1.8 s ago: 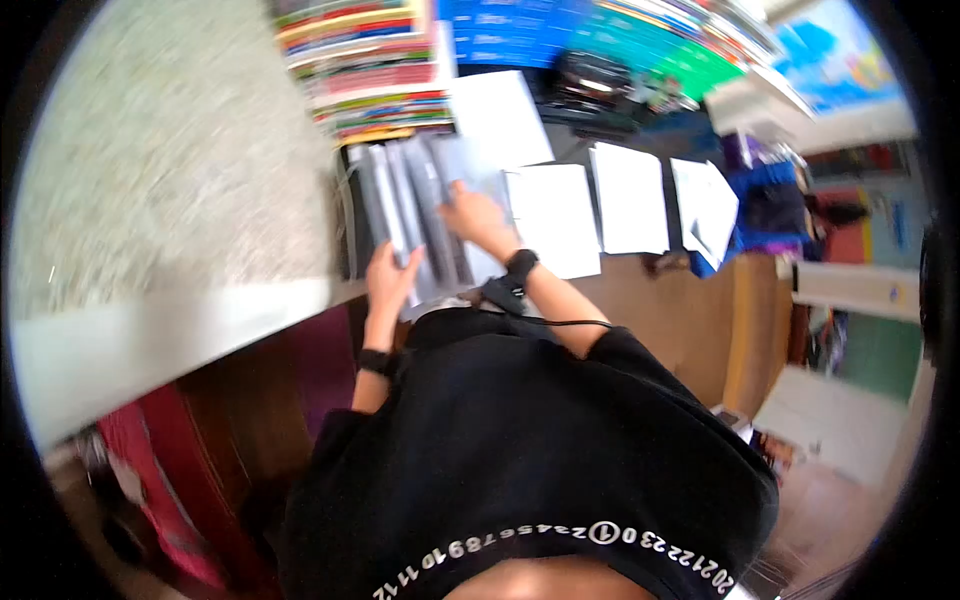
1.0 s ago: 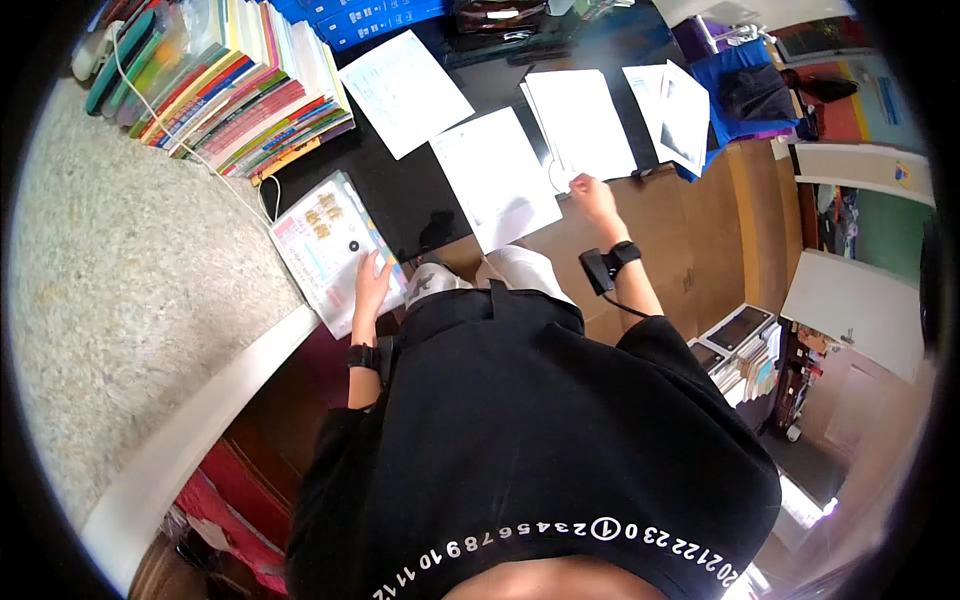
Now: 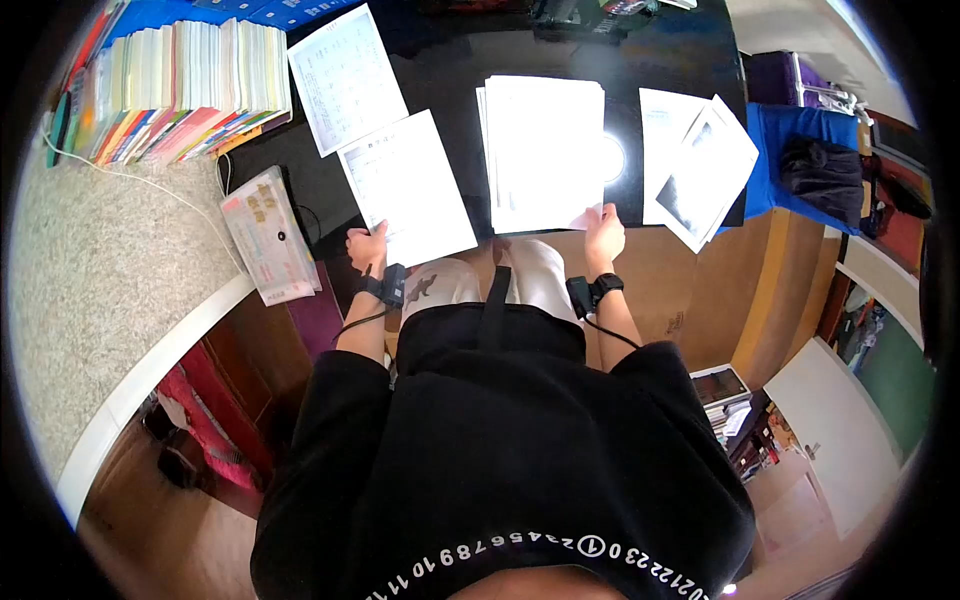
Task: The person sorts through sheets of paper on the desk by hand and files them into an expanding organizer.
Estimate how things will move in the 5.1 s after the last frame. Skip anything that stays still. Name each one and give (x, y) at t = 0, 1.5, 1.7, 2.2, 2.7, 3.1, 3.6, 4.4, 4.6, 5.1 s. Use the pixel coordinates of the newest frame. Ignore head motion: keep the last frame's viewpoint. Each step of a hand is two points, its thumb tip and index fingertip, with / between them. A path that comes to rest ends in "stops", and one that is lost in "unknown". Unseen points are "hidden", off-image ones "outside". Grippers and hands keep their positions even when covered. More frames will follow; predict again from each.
stack of white papers: (542, 154) (492, 117) stops
white photocopied sheet: hidden (633, 161) (653, 155) (599, 63) (570, 17) (550, 58) stops
bunch of handwritten sheets: hidden (512, 153) (485, 151) (465, 191) (508, 187) (555, 149) (558, 150) (566, 166) (559, 170) (583, 181)
left hand: (384, 226)/(364, 234) (482, 190)/(479, 195) (447, 191)/(446, 185) (417, 235)/(416, 228) (470, 235)/(468, 226) (504, 202)/(504, 187) (506, 171)/(484, 164) (474, 196)/(470, 199) (485, 208)/(487, 198) (515, 208)/(514, 201)
right hand: (591, 212)/(602, 216) (656, 228)/(650, 227) (674, 224)/(669, 222) (677, 105)/(671, 101) (626, 9)/outside (607, 156)/(623, 146) (604, 184)/(614, 187) (600, 211)/(601, 215) (593, 215)/(594, 215) (606, 214)/(610, 208)

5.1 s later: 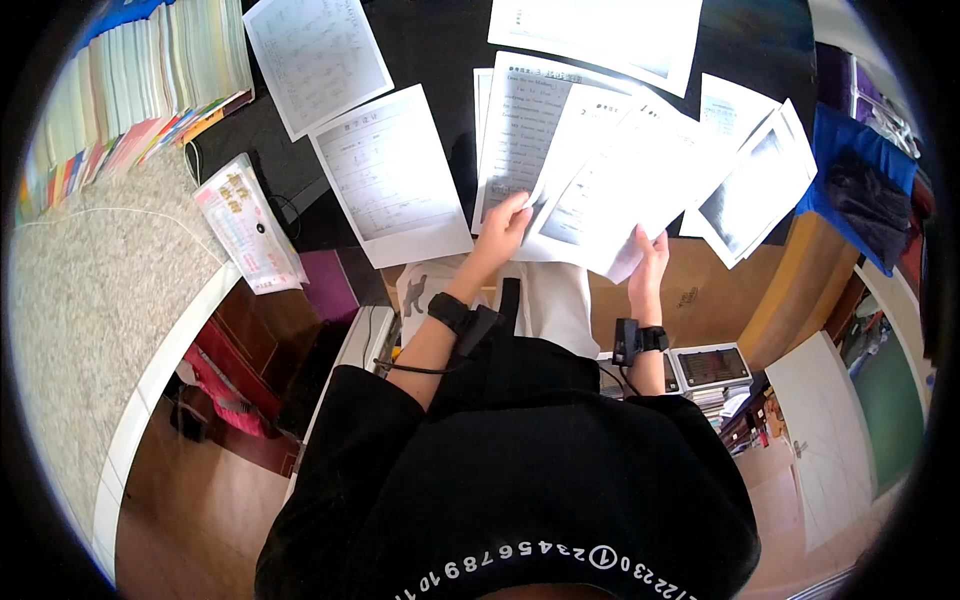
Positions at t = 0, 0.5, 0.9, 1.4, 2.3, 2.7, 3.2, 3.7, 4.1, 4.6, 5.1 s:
stack of white papers: (525, 135) (510, 132) (511, 122) (530, 137) (530, 137) (530, 137) (530, 137) (530, 137) (509, 132) stops
bunch of handwritten sheets: (618, 183) (604, 182) (604, 179) (607, 177) (613, 174) (626, 172) (616, 171) (608, 163) (603, 161) (604, 164) (611, 175)
left hand: (529, 211)/(530, 199) (491, 175)/(468, 168) (484, 175)/(482, 177) (523, 206)/(517, 209) (552, 201)/(553, 201) (575, 212)/(579, 206) (498, 181)/(481, 164) (504, 188)/(500, 187) (503, 171)/(487, 158) (537, 190)/(555, 192) (571, 231)/(569, 206)
right hand: (640, 228)/(645, 217) (630, 224)/(634, 215) (631, 223)/(635, 215) (626, 230)/(628, 220) (596, 216)/(630, 191) (578, 210)/(611, 181) (625, 214)/(629, 202) (623, 212)/(625, 203) (623, 210)/(627, 198) (607, 205)/(597, 197) (573, 207)/(614, 181)

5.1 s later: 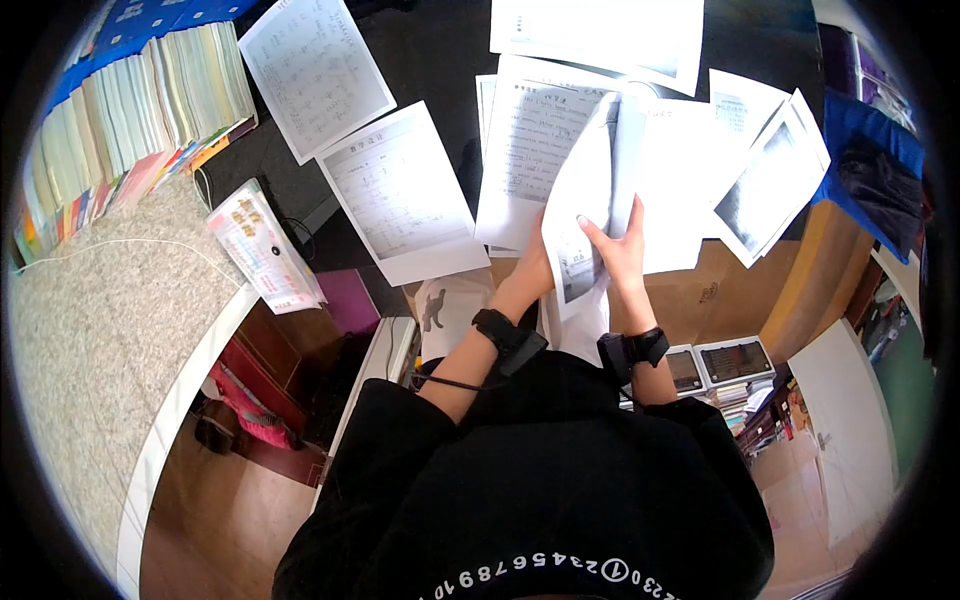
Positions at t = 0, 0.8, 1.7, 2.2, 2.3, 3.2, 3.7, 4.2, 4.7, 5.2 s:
bunch of handwritten sheets: (622, 183) (644, 182) (636, 179) (634, 181) (629, 181) (644, 186) (640, 181) (636, 184) stops
left hand: (585, 243)/(581, 216) (494, 189)/(486, 191) (588, 222)/(577, 226) (574, 206)/(568, 215) (564, 203)/(566, 211) (495, 201)/(481, 186) (596, 250)/(600, 213) (490, 209)/(476, 204) (486, 207)/(479, 213) (488, 215)/(483, 218)
right hand: (585, 219)/(626, 189) (606, 211)/(614, 198) (597, 221)/(604, 198) (607, 226)/(617, 200) (610, 220)/(614, 205) (633, 216)/(622, 215) (620, 227)/(607, 212) (623, 227)/(618, 222) stops

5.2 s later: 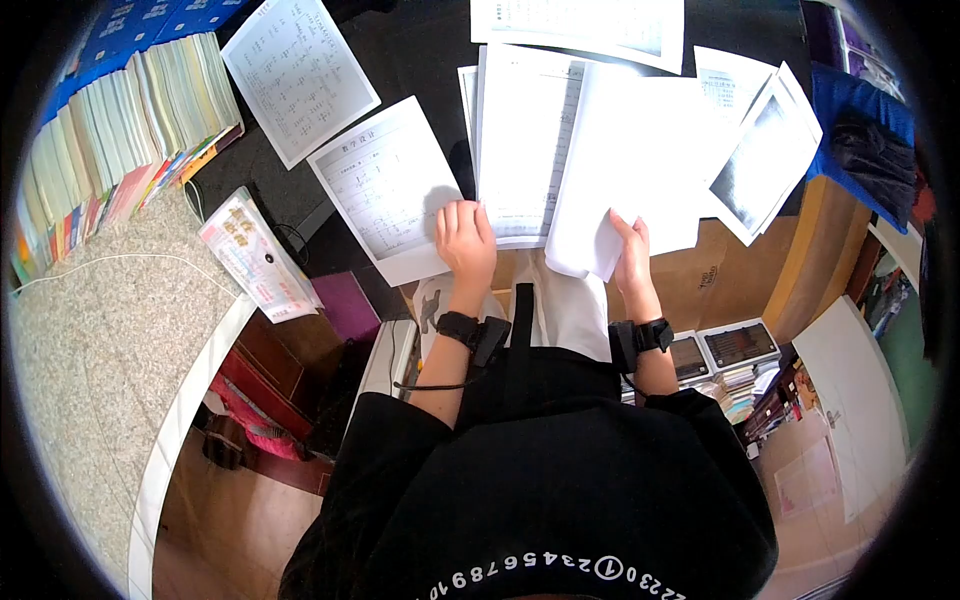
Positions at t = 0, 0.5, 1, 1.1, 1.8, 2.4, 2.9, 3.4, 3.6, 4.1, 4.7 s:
bunch of handwritten sheets: (627, 168) (634, 163) (628, 171) (629, 171) (633, 164) (627, 165) (628, 158) (626, 160) (622, 163) (623, 166) (604, 164)
left hand: (480, 206)/(476, 210) (599, 241)/(596, 232) (491, 205)/(478, 201) (489, 205)/(477, 201) (593, 241)/(586, 227) (484, 204)/(469, 192) (593, 218)/(564, 180) (580, 215)/(552, 181) (516, 200)/(500, 180) (499, 201)/(490, 188) (523, 187)/(504, 172)
right hand: (612, 213)/(607, 206) (613, 212)/(607, 208) (613, 213)/(610, 210) (612, 213)/(610, 210) (619, 214)/(611, 217) (624, 209)/(615, 211) (607, 212)/(600, 210) (597, 206)/(589, 205) (621, 201)/(610, 200) (636, 206)/(626, 208) (668, 205)/(671, 201)

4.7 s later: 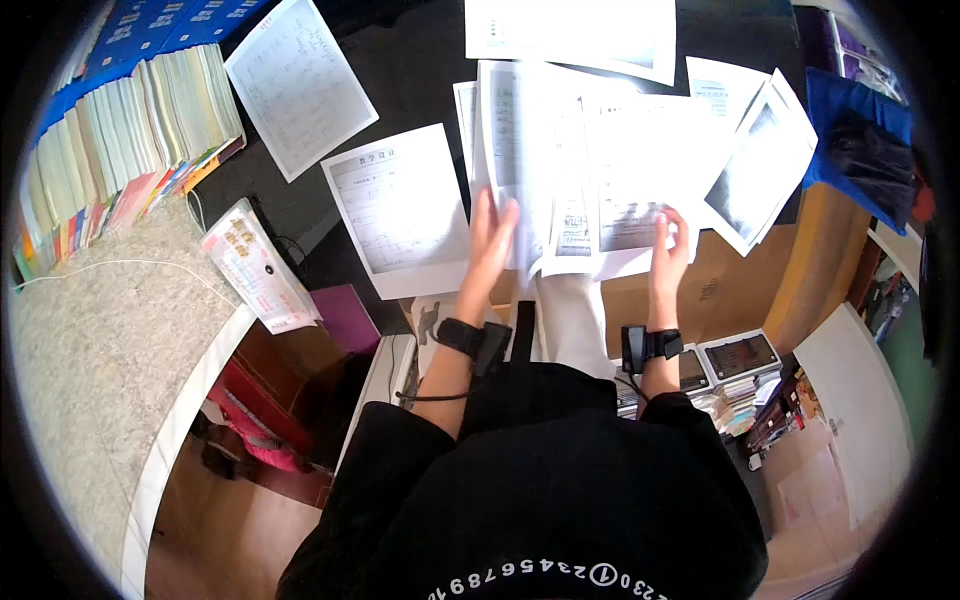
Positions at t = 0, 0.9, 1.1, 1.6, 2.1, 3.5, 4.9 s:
bunch of handwritten sheets: (597, 177) (670, 205) (626, 282) (580, 234) (561, 269) (377, 144) (441, 260)
left hand: (516, 201)/(499, 186) (574, 257)/(576, 236) (550, 257)/(555, 236) (538, 263)/(543, 244) (502, 244)/(503, 221) (409, 208)/(399, 198) (290, 292)/(263, 293)
right hand: (662, 217)/(665, 213) (690, 238)/(700, 202) (688, 256)/(676, 238) (639, 235)/(632, 220) (614, 256)/(617, 231) (602, 225)/(617, 222) (481, 290)/(495, 260)

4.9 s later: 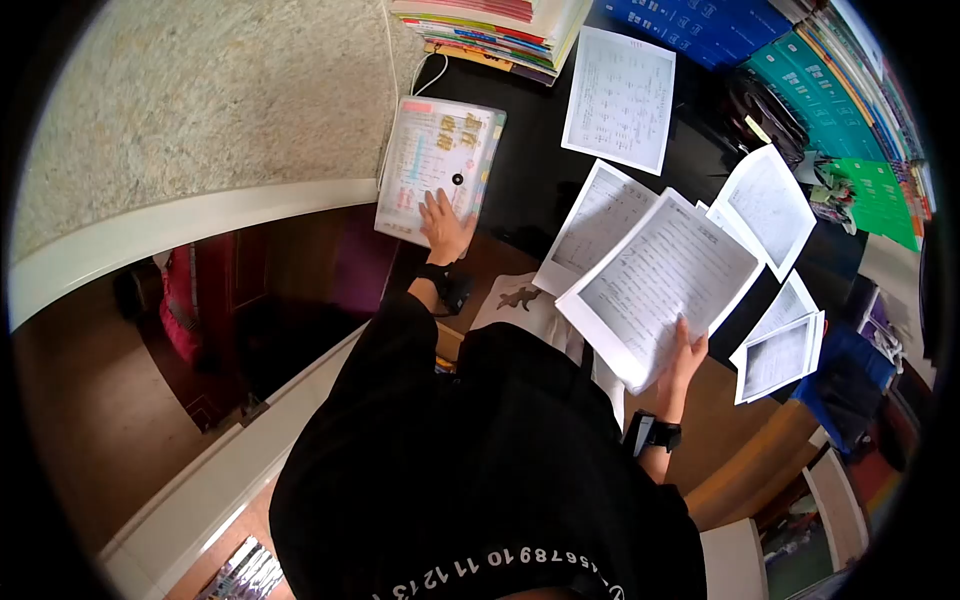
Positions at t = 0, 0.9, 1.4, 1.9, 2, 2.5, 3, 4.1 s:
stack of white papers: (720, 225) (720, 225) (720, 225) (720, 225) (720, 225) (720, 225) (720, 225) (698, 283)
bunch of handwritten sheets: (660, 288) (699, 283) (585, 225) (501, 168) (497, 166) (494, 175) (475, 156) hidden
left hand: (467, 213)/(438, 191) (388, 211)/(390, 208) (385, 218)/(377, 194) (381, 221)/(372, 196) (381, 220)/(372, 195) (380, 220)/(372, 195) (387, 217)/(380, 192) (595, 258)/(599, 247)
right hand: (682, 320)/(692, 310) (717, 331)/(728, 316) (648, 251)/(659, 224) (548, 149)/(552, 113) (541, 144)/(545, 109) (525, 150)/(529, 118) (489, 157)/(500, 126) (701, 340)/(709, 349)

